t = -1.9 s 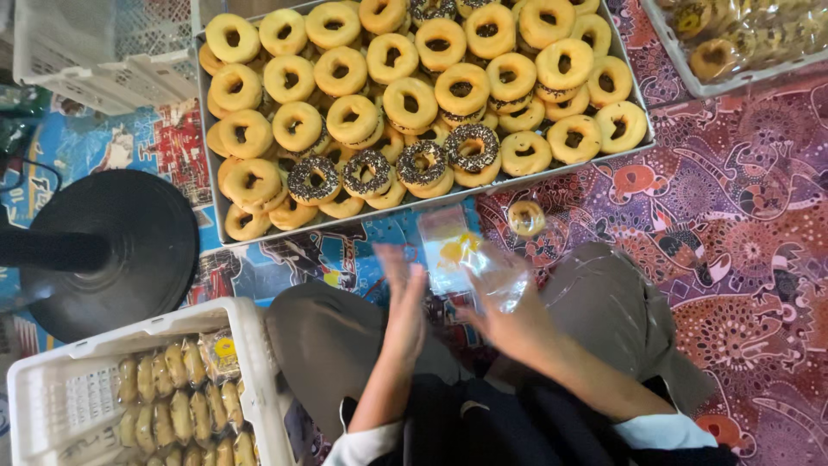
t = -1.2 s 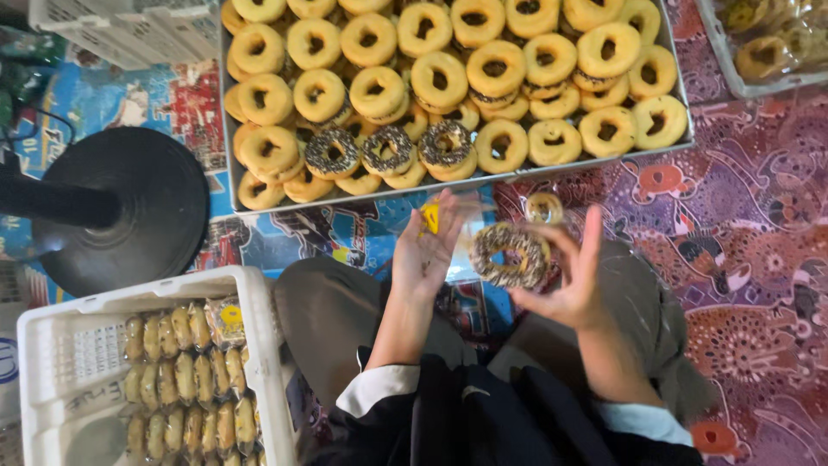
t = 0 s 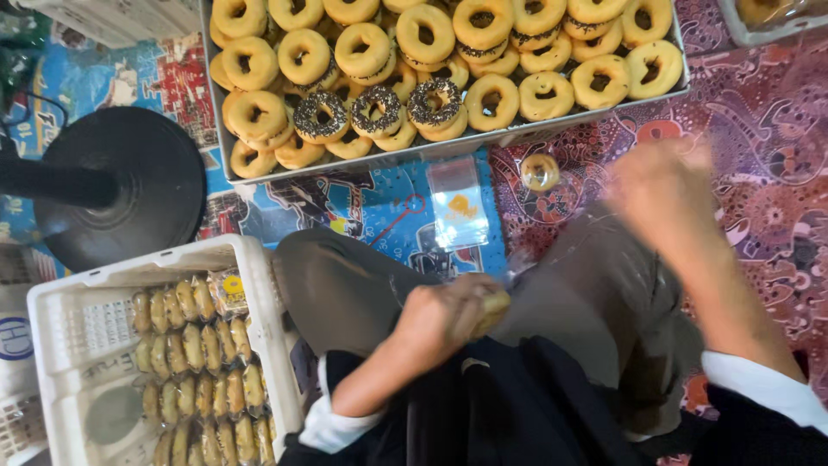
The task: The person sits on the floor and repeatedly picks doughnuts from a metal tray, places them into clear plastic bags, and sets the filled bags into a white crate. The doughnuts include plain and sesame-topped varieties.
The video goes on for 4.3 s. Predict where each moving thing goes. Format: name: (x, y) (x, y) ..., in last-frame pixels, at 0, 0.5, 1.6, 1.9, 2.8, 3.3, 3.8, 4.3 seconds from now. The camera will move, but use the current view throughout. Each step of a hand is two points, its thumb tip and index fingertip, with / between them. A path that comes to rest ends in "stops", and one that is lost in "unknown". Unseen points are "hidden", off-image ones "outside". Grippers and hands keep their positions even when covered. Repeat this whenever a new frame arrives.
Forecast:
sprinkled chocolate doughnut: (489, 308) (445, 322) (546, 172) stops
sprinkled chocolate doughnut: (435, 104) (435, 104) (435, 104) (435, 104) (454, 210) (460, 228) (502, 302) (482, 352)
clear plastic bag with yellow logo: (492, 304) (444, 323) (544, 174) stops
clear plastic bag with yellow logo: (458, 205) (458, 205) (456, 216) (453, 209) (394, 190) (448, 229) (499, 294) (485, 350)
left hand: (477, 298)/(490, 298) (408, 288)/(423, 289) (441, 227)/(428, 178) (450, 201)/(409, 167) (403, 197)/(412, 185) (453, 227)/(414, 191) (484, 270)/(505, 266) (491, 336)/(497, 330)
right hand: (561, 225)/(563, 198) (451, 286)/(437, 287) (432, 206)/(432, 195) (443, 204)/(457, 210) (452, 245)/(512, 160) (473, 222)/(469, 206) (517, 278)/(502, 248) (505, 341)/(479, 279)

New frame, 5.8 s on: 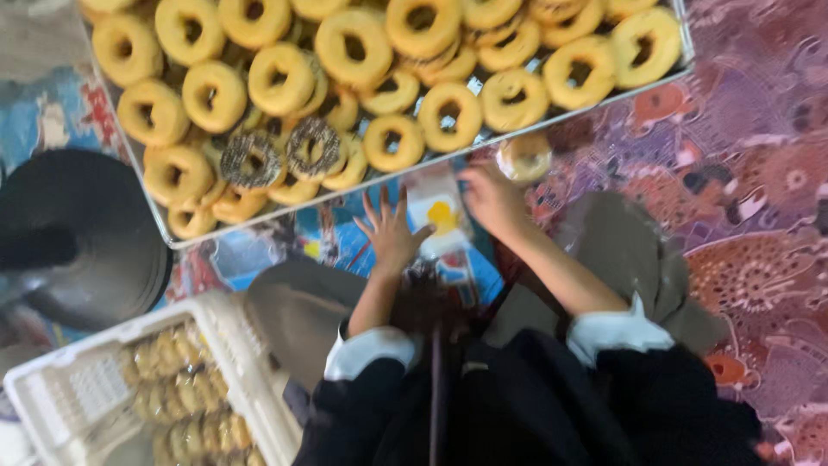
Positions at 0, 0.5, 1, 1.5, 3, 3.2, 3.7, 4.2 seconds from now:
sprinkled chocolate doughnut: (525, 157) (525, 157) (525, 157) (525, 157) (525, 157) (525, 157) (526, 167) (468, 259)
sprinkled chocolate doughnut: (314, 148) (314, 148) (320, 161) (422, 275) (396, 336) (330, 312) (503, 164) (468, 250)
clear plastic bag with yellow logo: (524, 159) (524, 159) (524, 159) (524, 159) (524, 159) (524, 159) (527, 167) (470, 257)
clear plastic bag with yellow logo: (439, 212) (434, 228) (321, 266) (376, 264) (387, 353) (325, 321) (501, 167) (456, 262)
left hand: (431, 231)/(407, 195) (435, 229)/(387, 188) (287, 253)/(311, 232) (390, 259)/(390, 234) (347, 346)/(352, 342) (325, 355)/(317, 350) (519, 187)/(513, 169) (491, 268)/(444, 247)
right hand: (470, 185)/(470, 169) (415, 198)/(416, 191) (300, 197)/(315, 108) (422, 304)/(463, 219) (399, 312)/(388, 307) (367, 312)/(365, 305) (539, 171)/(548, 148) (489, 257)/(478, 228)

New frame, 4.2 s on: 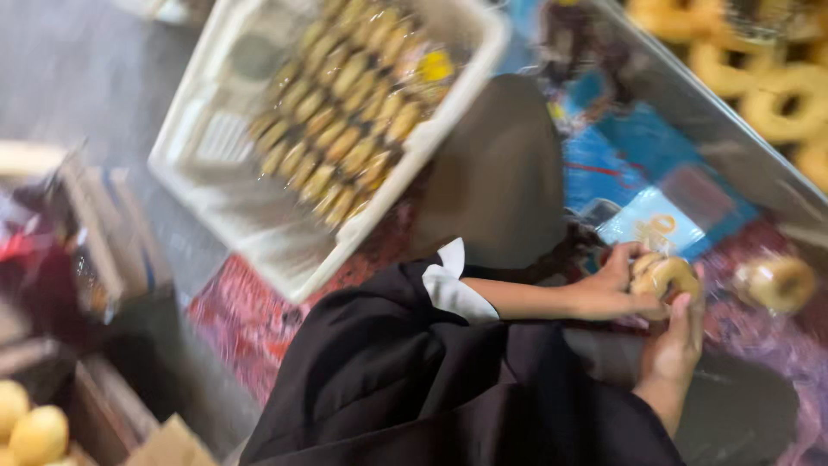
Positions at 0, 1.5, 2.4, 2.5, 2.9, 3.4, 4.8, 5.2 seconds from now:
sprinkled chocolate doughnut: (780, 282) (706, 272) hidden hidden hidden hidden hidden hidden
sprinkled chocolate doughnut: (671, 281) (600, 245) (314, 218) (311, 229) hidden hidden hidden hidden
sprinkled chocolate doughnut: (648, 271) (592, 221) (323, 204) (318, 215) hidden hidden hidden hidden
doughnut in clear wrapper: hidden (756, 262) (756, 262) (756, 262) (756, 262) (756, 262) (441, 69) (466, 77)
clear plastic bag with yellow logo: (776, 281) (706, 272) hidden hidden hidden hidden hidden hidden
clear plastic bag with yellow logo: (671, 281) (601, 245) (315, 218) (311, 229) hidden hidden hidden hidden
clear plastic bag with yellow logo: (648, 268) (592, 221) (323, 204) (319, 215) hidden hidden hidden hidden
left hand: (658, 305)/(639, 245) (601, 259)/(600, 194) (325, 231)/(312, 181) (319, 237)/(307, 190) (341, 237)/(310, 192) (259, 158)/(258, 162) (443, 65)/(434, 39) (525, 107)/(529, 69)
right hand: (688, 301)/(697, 273) (714, 276)/(746, 255) (629, 263)/(633, 227) (640, 266)/(644, 232) (652, 267)/(651, 238) (677, 276)/(670, 264) (670, 301)/(695, 288) (738, 316)/(754, 309)

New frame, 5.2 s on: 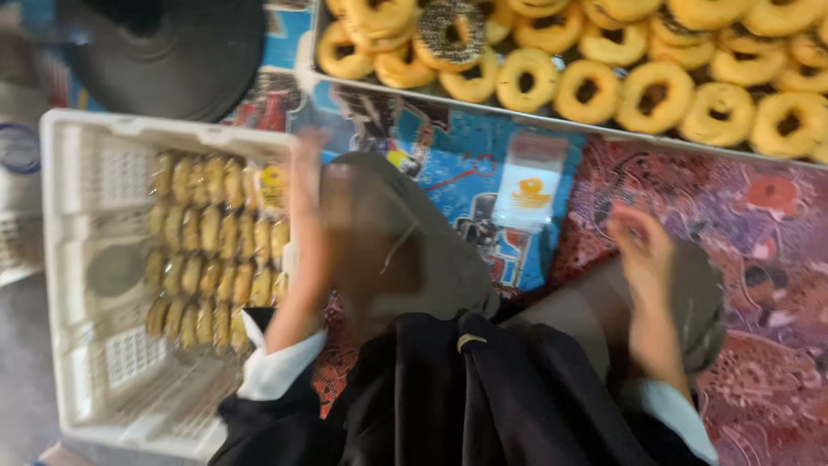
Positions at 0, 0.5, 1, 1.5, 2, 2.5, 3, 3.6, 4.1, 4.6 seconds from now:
sprinkled chocolate doughnut: (452, 32) (452, 32) (452, 32) (454, 34) (546, 197) (570, 184) (570, 315) (503, 274) (460, 237) (629, 183)
clear plastic bag with yellow logo: (532, 184) (532, 184) (533, 200) (383, 151) (517, 166) (581, 198) (578, 314) (504, 275) (460, 237) (629, 184)
left hand: (341, 177)/(323, 148) (524, 192)/(513, 139) (522, 189)/(504, 127) (352, 119)/(380, 111) (495, 149)/(522, 130) (572, 198)/(565, 164) (582, 291)/(585, 285) (478, 238)/(479, 244) (440, 268)/(436, 242) (521, 198)/(528, 139)
right hand: (609, 219)/(615, 206) (527, 236)/(556, 180) (529, 189)/(536, 187) (432, 83)/outside (542, 225)/(669, 175) (610, 235)/(613, 216) (642, 275)/(656, 278) (540, 238)/(518, 229) (475, 247)/(482, 222) (530, 166)/(525, 155)

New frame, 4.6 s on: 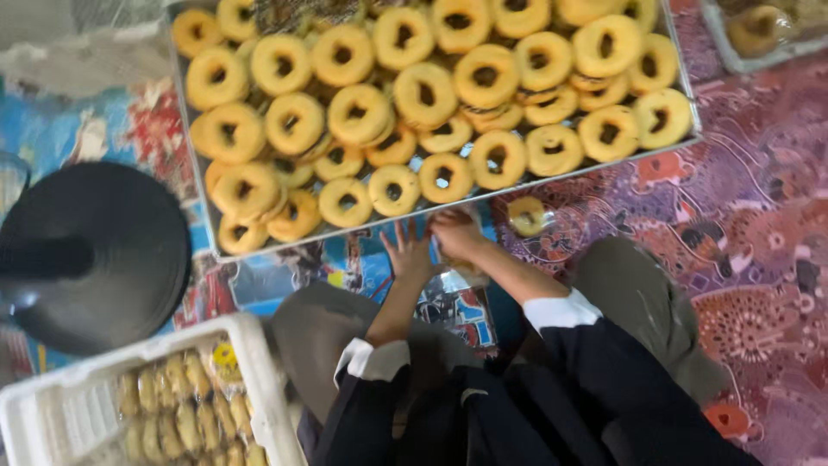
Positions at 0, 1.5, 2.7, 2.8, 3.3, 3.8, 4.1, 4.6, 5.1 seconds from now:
golden doughnut with topped underside: (246, 190) (313, 195) (491, 338) (498, 367) (437, 357) (385, 349) (389, 365) (529, 216) (529, 216)
clear plastic bag with yellow logo: (459, 252) (307, 302) (490, 339) (499, 365) (436, 356) (385, 348) (386, 364) (527, 216) (527, 216)
clear plastic bag with yellow logo: hidden (457, 258) (457, 258) (457, 258) (457, 258) (457, 258) (457, 258) (457, 252) (441, 274)
left hand: (449, 267)/(430, 218) (266, 294)/(290, 268) (487, 347)/(475, 309) (478, 351)/(484, 329) (548, 462)/(559, 456) (372, 391)/(368, 390) (386, 405)/(376, 393) (447, 262)/(426, 217) (424, 258)/(371, 243)
right hand: (443, 239)/(434, 232) (318, 226)/(310, 205) (511, 324)/(506, 316) (521, 338)/(511, 324) (576, 358)/(537, 311) (416, 352)/(411, 343) (405, 370)/(402, 351) (469, 223)/(464, 209) (417, 267)/(407, 255)

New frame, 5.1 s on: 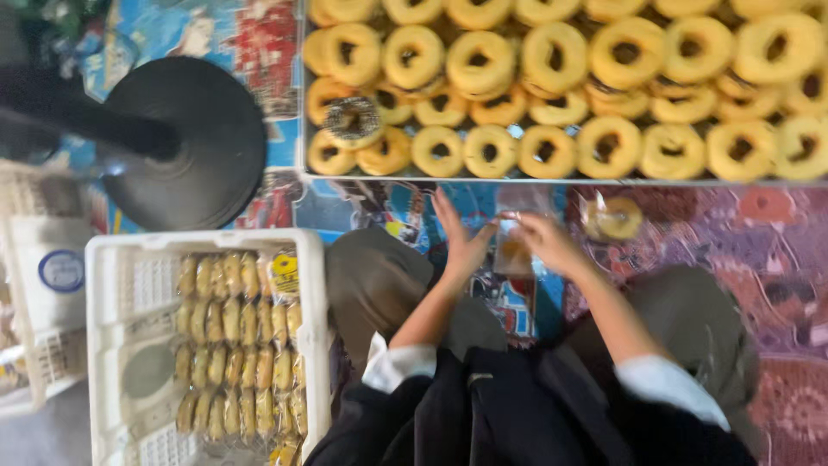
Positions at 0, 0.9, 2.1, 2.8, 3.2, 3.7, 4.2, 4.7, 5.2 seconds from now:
sprinkled chocolate doughnut: hidden hidden hidden hidden hidden (516, 370) (362, 319) (231, 276) (231, 276)
golden doughnut with topped underside: (617, 219) (617, 219) (617, 219) (617, 219) (625, 205) (521, 340) hidden hidden hidden
sprinkled chocolate doughnut: (352, 120) (477, 241) (604, 429) (421, 307) (604, 207) (531, 327) (218, 293) (183, 274) (189, 279)
clear plastic bag with yellow logo: hidden hidden hidden hidden hidden (516, 370) (362, 319) (231, 276) (231, 276)
clear plastic bag with yellow logo: (613, 219) (613, 219) (613, 219) (613, 219) (623, 205) (520, 339) hidden hidden hidden
clear plastic bag with yellow logo: (514, 243) (445, 226) (600, 429) (420, 306) (603, 204) (531, 327) (218, 293) (183, 274) (189, 279)
left hand: (501, 223)/(450, 194) (418, 229)/(440, 211) (586, 429)/(604, 421) (410, 332)/(408, 323) (614, 216)/(604, 204) (509, 387)/(530, 305) (217, 299)/(210, 284) (172, 280)/(163, 279) (442, 271)/(444, 251)
right hand: (496, 228)/(486, 215) (480, 285)/(560, 216) (578, 424)/(564, 389) (441, 307)/(440, 296) (637, 208)/(639, 201) (529, 309)/(506, 309) (482, 350)/(454, 351) (502, 333)/(480, 327) (584, 289)/(579, 269)

